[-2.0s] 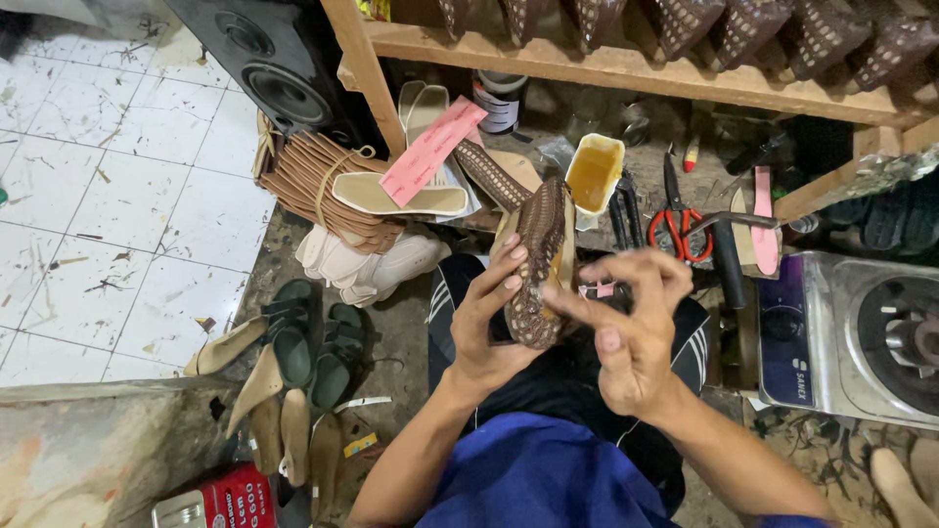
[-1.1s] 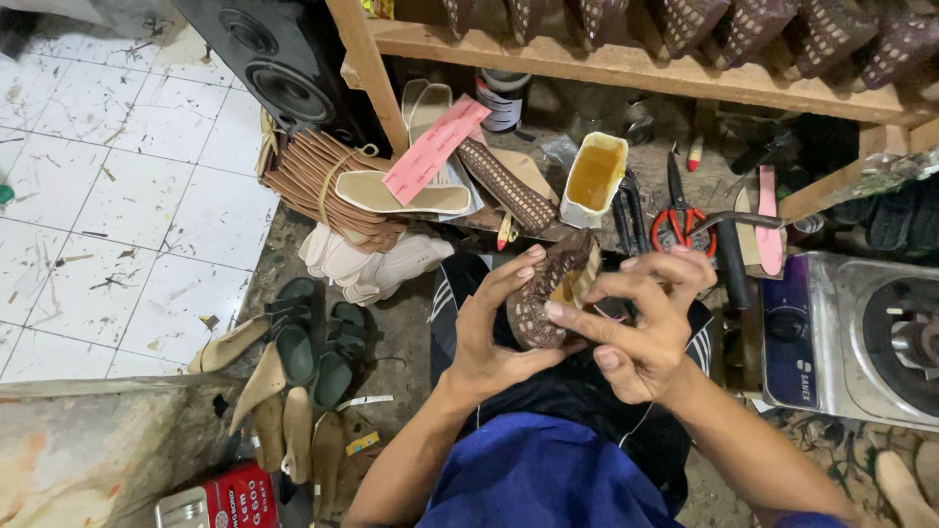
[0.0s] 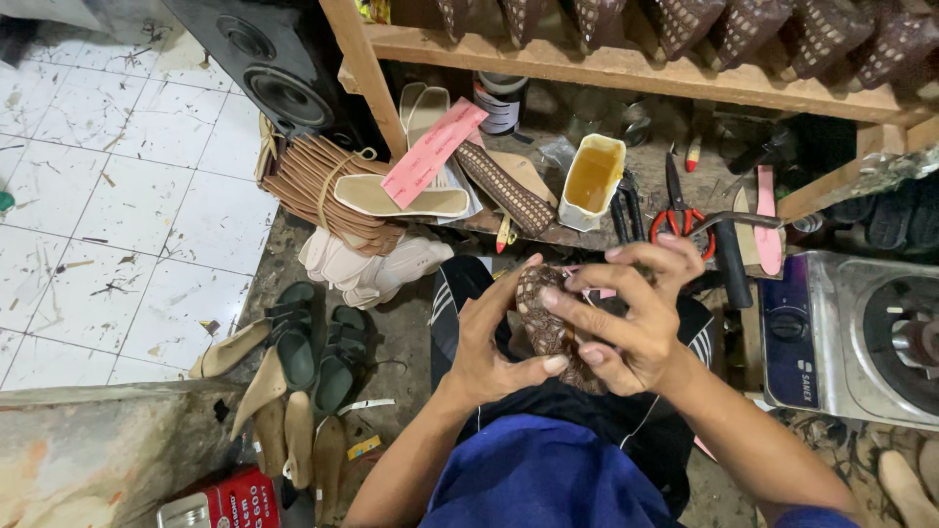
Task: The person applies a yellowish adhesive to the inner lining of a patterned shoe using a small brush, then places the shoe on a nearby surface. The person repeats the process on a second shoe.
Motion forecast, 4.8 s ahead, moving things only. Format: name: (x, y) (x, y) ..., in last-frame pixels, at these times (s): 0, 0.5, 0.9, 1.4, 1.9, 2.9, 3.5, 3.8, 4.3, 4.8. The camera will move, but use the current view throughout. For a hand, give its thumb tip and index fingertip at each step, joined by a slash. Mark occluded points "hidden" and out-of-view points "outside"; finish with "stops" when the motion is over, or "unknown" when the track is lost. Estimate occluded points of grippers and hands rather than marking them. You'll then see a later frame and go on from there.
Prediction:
brown woven-pattern shoe on a last: (555, 326) (556, 342) (544, 358) (540, 371) (537, 369) (473, 343) (521, 332) (538, 334) (534, 345) (536, 353)
left hand: (562, 362)/(536, 260) (548, 351)/(532, 258) (531, 335)/(538, 267) (524, 332)/(541, 282) (525, 329)/(540, 278) (426, 294)/(492, 279) (483, 290)/(495, 246) (515, 299)/(521, 245) (502, 305)/(518, 249) (503, 299)/(526, 247)
right hand: (582, 346)/(550, 295) (573, 334)/(548, 289) (574, 324)/(550, 281) (567, 340)/(545, 298) (569, 334)/(545, 296) (615, 222)/(593, 189) (609, 248)/(593, 229) (587, 311)/(548, 247) (569, 319)/(552, 267) (571, 331)/(554, 285)

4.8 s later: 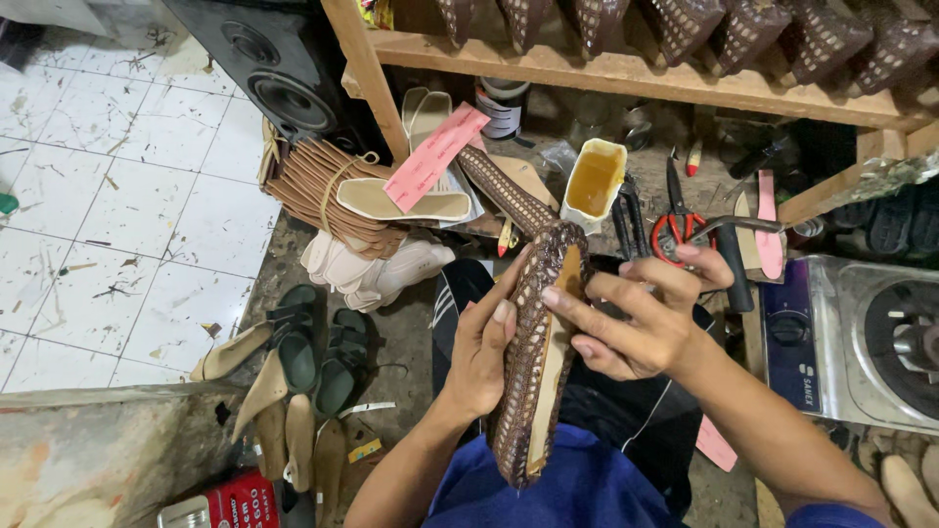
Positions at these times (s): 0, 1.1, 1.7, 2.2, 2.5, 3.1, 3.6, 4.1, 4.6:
brown woven-pattern shoe on a last: (537, 356) (536, 358) (540, 359) (506, 334) (516, 336) (532, 347) (529, 356) stops
left hand: (504, 303)/(527, 251) (511, 305)/(531, 255) (511, 309)/(525, 263) (460, 318)/(500, 284) (487, 342)/(488, 277) (510, 367)/(507, 293) (503, 373)/(510, 293) (498, 361)/(512, 291) (502, 360)/(516, 289)
right hand: (572, 335)/(555, 289) (577, 349)/(551, 311) (616, 249)/(590, 230) (615, 222)/(590, 204) (616, 220)/(599, 216) (627, 321)/(559, 254) (610, 317)/(567, 262) (593, 353)/(562, 287) (582, 358)/(553, 305)

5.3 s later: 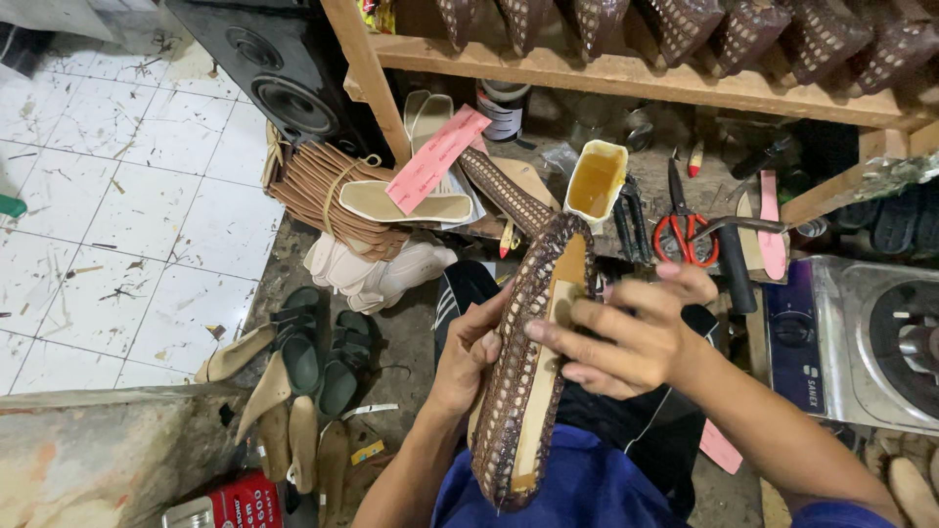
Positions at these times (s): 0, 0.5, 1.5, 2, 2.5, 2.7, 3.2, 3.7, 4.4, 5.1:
brown woven-pattern shoe on a last: (531, 361) (529, 360) (526, 362) (519, 314) (488, 312) (493, 311) (533, 305) (537, 314) (539, 313) (541, 308)
left hand: (490, 345)/(518, 284) (495, 338)/(516, 280) (500, 345)/(514, 286) (524, 335)/(492, 271) (440, 312)/(492, 299) (442, 316)/(483, 280) (496, 314)/(516, 259) (500, 318)/(524, 266) (504, 318)/(525, 264) (500, 311)/(522, 260)
right hand: (563, 363)/(539, 317) (558, 366)/(535, 328) (576, 314)/(548, 281) (688, 165)/(642, 161) (614, 221)/(588, 195) (614, 220)/(602, 215) (557, 322)/(535, 252) (579, 321)/(549, 268) (577, 354)/(550, 299) (563, 392)/(537, 349)

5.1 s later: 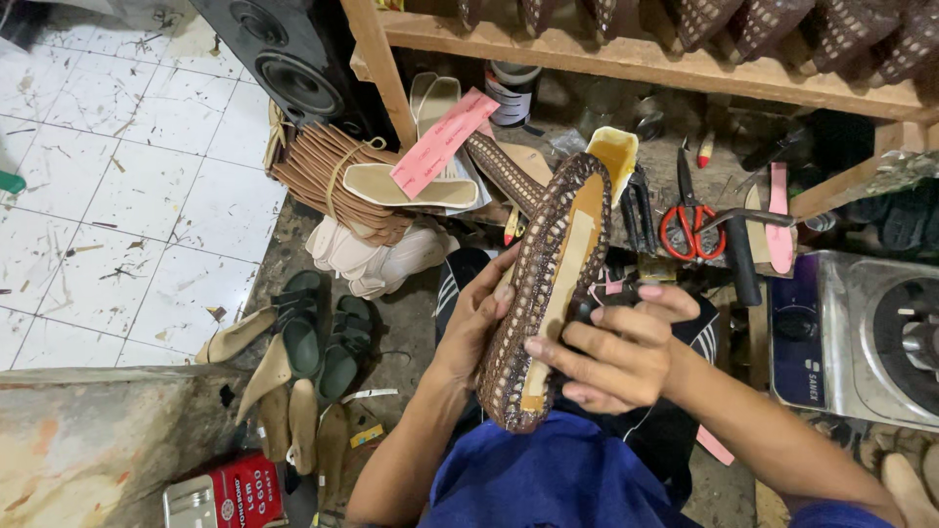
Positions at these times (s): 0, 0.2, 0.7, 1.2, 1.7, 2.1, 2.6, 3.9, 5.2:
brown woven-pattern shoe on a last: (546, 293) (546, 291) (543, 282) (545, 295) (541, 296) (507, 283) (534, 284) (554, 303) (558, 339)
left hand: (505, 295)/(527, 245) (505, 294)/(531, 247) (505, 277)/(523, 244) (504, 294)/(532, 248) (502, 285)/(531, 259) (471, 290)/(496, 256) (501, 300)/(520, 248) (513, 324)/(536, 262) (515, 360)/(536, 294)
right hand: (566, 377)/(541, 334) (562, 374)/(537, 329) (551, 380)/(530, 343) (568, 328)/(544, 291) (632, 209)/(601, 191) (617, 212)/(596, 186) (601, 296)/(556, 251) (590, 344)/(569, 298) (573, 456)/(547, 419)

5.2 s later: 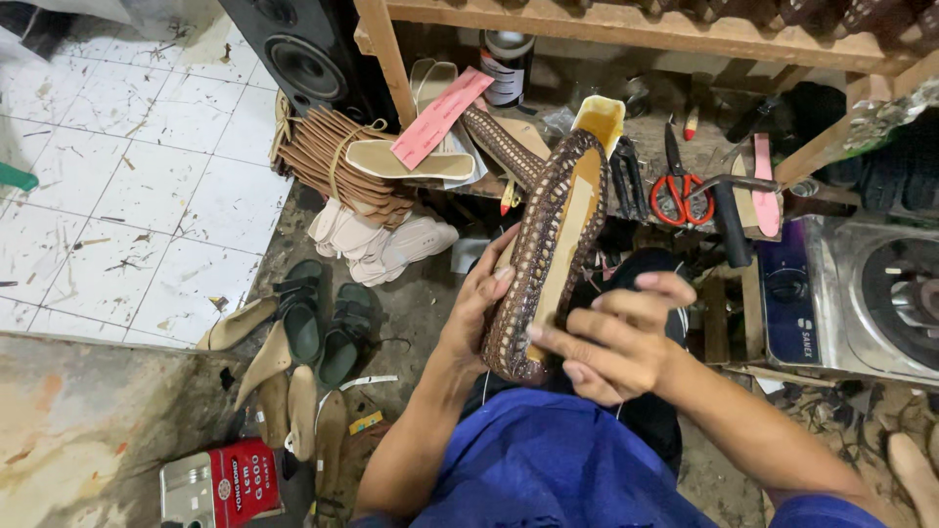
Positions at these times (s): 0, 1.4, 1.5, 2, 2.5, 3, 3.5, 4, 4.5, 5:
brown woven-pattern shoe on a last: (547, 260) (482, 204) (492, 201) (520, 210) (500, 232) (514, 218) (521, 221) (516, 227) (591, 175) (548, 168)
left hand: (507, 273)/(527, 226) (475, 221)/(449, 192) (473, 219)/(470, 193) (473, 219)/(509, 206) (451, 245)/(489, 223) (473, 226)/(499, 207) (480, 232)/(509, 204) (468, 242)/(501, 217) (457, 243)/(541, 181) (509, 252)/(492, 207)
right hand: (562, 354)/(536, 319) (562, 248)/(597, 181) (576, 236)/(613, 171) (615, 179)/(607, 139) (616, 184)/(598, 172) (553, 242)/(510, 239) (589, 179)/(544, 149) (558, 223)/(528, 205) (763, 183)/(697, 149) outside

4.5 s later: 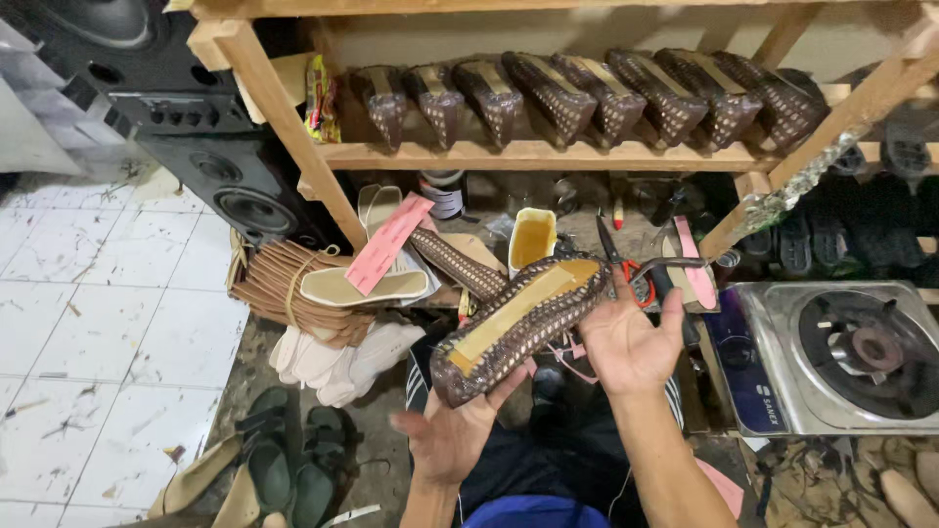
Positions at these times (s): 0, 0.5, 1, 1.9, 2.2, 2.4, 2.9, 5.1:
brown woven-pattern shoe on a last: (521, 326) (485, 304) (512, 227) outside outside outside hidden hidden
brown woven-pattern shoe on a last: hidden outside outside (753, 343) (729, 396) (714, 389) (707, 373) (824, 353)
left hand: (401, 417)/(477, 332) (460, 397)/(439, 347) (511, 337)/(480, 298) outside outside outside (537, 345)/(525, 312) (404, 426)/(395, 402)
right hand: (680, 290)/(617, 264) outside outside unknown

